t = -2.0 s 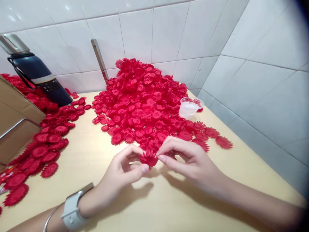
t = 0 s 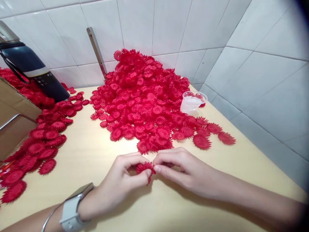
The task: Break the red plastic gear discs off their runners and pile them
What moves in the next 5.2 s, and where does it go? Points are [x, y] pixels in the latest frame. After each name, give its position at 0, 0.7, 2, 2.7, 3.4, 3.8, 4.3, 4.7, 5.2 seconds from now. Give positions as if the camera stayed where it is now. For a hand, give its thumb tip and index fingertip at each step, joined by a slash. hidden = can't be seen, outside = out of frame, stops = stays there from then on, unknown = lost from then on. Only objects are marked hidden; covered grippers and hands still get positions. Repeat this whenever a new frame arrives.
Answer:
red gear disc: [146, 169] [151, 161] [154, 160] [150, 153] [150, 158] stops
left hand: [150, 172]/[153, 182] [158, 168]/[159, 163] [151, 167]/[154, 171] [148, 155]/[153, 156] [151, 157]/[153, 161] [151, 158]/[153, 160] [151, 158]/[151, 160] [154, 164]/[152, 164] [154, 165]/[152, 166]
right hand: [156, 168]/[157, 181] [155, 157]/[157, 161] [163, 138]/[167, 144] [156, 153]/[158, 155] [154, 157]/[154, 164] [152, 158]/[155, 164] [152, 157]/[153, 163] [155, 165]/[153, 167] [157, 164]/[155, 168]

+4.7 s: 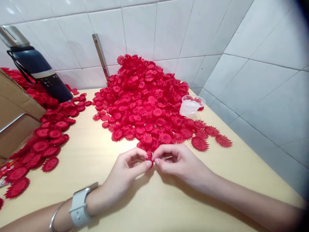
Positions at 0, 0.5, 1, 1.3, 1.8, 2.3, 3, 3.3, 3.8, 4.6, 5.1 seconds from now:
red gear disc: [150, 159] [151, 159] [150, 160] [150, 159] [151, 159] [150, 160] [152, 158] [158, 172] [150, 153] [158, 173] [150, 151]
left hand: [154, 163]/[152, 163] [154, 164]/[152, 164] [154, 164]/[152, 165] [153, 163]/[150, 164] [155, 165]/[154, 164] [153, 164]/[152, 166] [148, 161]/[148, 161] [158, 185]/[162, 192] [151, 154]/[151, 155] [161, 186]/[165, 195] [149, 152]/[151, 152]
right hand: [155, 164]/[153, 165] [157, 163]/[155, 167] [157, 164]/[155, 165] [154, 165]/[157, 168] [152, 164]/[156, 167] [153, 161]/[156, 166] [169, 135]/[170, 141] [171, 132]/[170, 137] [163, 142]/[162, 146] [169, 137]/[169, 142] [174, 128]/[179, 133]

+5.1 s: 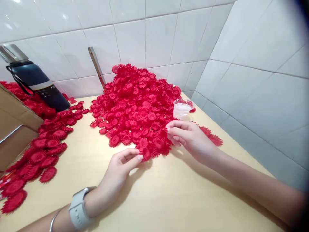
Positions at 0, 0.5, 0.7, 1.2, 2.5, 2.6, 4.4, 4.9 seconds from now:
red gear disc: [145, 155] [146, 160] [146, 161] [149, 163] [165, 193] [153, 169] [140, 152] [140, 154]
left hand: [145, 156]/[146, 156] [148, 163]/[145, 162] [148, 163]/[145, 161] [150, 164]/[151, 165] [156, 187]/[163, 197] [151, 175]/[156, 180] [139, 152]/[140, 153] [139, 153]/[142, 156]
right hand: [166, 131]/[171, 136] [151, 161]/[155, 165] [149, 164]/[150, 168] [149, 161]/[151, 167] [166, 132]/[166, 137] [165, 128]/[166, 132] [148, 163]/[156, 176] [141, 152]/[142, 157]

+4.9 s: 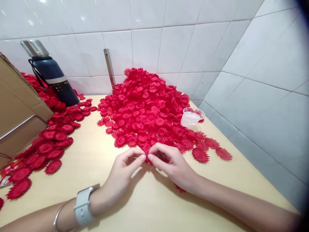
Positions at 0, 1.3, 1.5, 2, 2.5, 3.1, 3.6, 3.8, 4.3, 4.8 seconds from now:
left hand: [147, 156]/[149, 160] [142, 149]/[142, 153] [140, 146]/[139, 152] [140, 146]/[138, 151] [140, 145]/[139, 151] [140, 148]/[138, 145] [140, 147]/[142, 151] [138, 144]/[139, 144] [140, 150]/[146, 149] [142, 149]/[144, 141]
right hand: [149, 156]/[150, 161] [150, 148]/[144, 147] [152, 165]/[151, 157] unknown

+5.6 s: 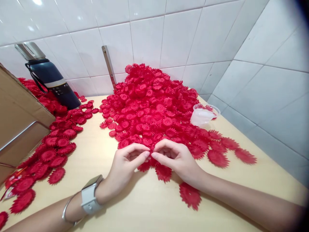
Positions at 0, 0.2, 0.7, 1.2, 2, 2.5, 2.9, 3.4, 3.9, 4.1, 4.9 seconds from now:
left hand: [149, 153]/[150, 153] [150, 155]/[152, 154] [152, 157]/[151, 153] [151, 154]/[151, 154] [151, 154]/[152, 156] [137, 141]/[136, 144] [150, 155]/[152, 152] [151, 155]/[153, 155] stops
right hand: [152, 154]/[154, 155] [154, 151]/[154, 154] [154, 154]/[154, 155] [153, 155]/[153, 155] [152, 155]/[154, 156] [163, 138]/[166, 143] [156, 148]/[158, 151] [154, 152]/[154, 156] [153, 155]/[156, 157] [154, 153]/[156, 155] [156, 149]/[157, 153]

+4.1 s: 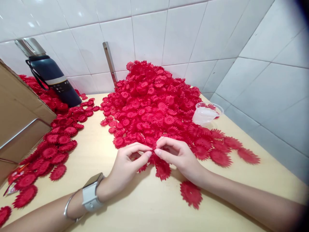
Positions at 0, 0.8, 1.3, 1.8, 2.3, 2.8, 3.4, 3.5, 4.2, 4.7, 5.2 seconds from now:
left hand: [152, 153]/[155, 154] [152, 154]/[154, 156] [151, 152]/[153, 156] [152, 153]/[154, 157] [152, 154]/[155, 158] [152, 154]/[155, 158] [152, 157]/[153, 162] [152, 157]/[153, 162] [153, 157]/[154, 162] [151, 159]/[152, 162] [148, 159]/[148, 161]
right hand: [155, 151]/[157, 153] [157, 148]/[158, 151] [154, 152]/[156, 152] [154, 155]/[156, 154] [154, 154]/[155, 152] [154, 154]/[155, 153] [154, 158]/[155, 157] [154, 158]/[155, 156] [154, 157]/[154, 156] [154, 157]/[153, 157] [158, 152]/[158, 154]

